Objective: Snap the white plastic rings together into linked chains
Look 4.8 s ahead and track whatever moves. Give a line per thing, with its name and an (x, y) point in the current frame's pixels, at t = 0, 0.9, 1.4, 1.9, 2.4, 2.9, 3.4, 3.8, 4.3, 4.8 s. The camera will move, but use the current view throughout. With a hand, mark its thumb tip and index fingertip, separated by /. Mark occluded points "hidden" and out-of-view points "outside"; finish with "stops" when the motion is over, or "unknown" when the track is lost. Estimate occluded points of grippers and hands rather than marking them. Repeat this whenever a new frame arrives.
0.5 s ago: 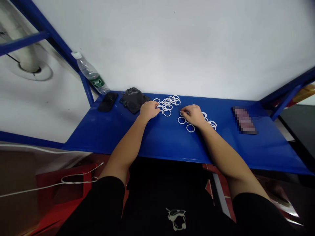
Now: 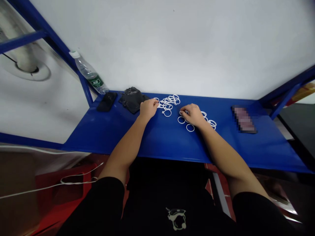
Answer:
white plastic snap ring: (167, 113) (169, 114) (172, 107) (177, 108) (176, 110) (177, 111) (183, 112) hidden hidden hidden
white plastic snap ring: hidden hidden hidden hidden hidden hidden hidden (169, 108) (173, 105) (178, 108)
left hand: (157, 104)/(159, 102) (170, 112)/(170, 108) (170, 111)/(172, 112) (176, 113)/(177, 113) (175, 110)/(175, 111) (177, 112)/(176, 113) (173, 113)/(175, 106) (169, 112)/(170, 110) (171, 108)/(173, 109) (176, 111)/(177, 108)
right hand: (181, 112)/(179, 113) (176, 116)/(173, 114) (177, 115)/(174, 112) (180, 109)/(178, 104) (177, 112)/(173, 109) (178, 111)/(177, 113) (183, 110)/(182, 112) (181, 112)/(181, 113) (179, 111)/(177, 108) (180, 111)/(177, 103)

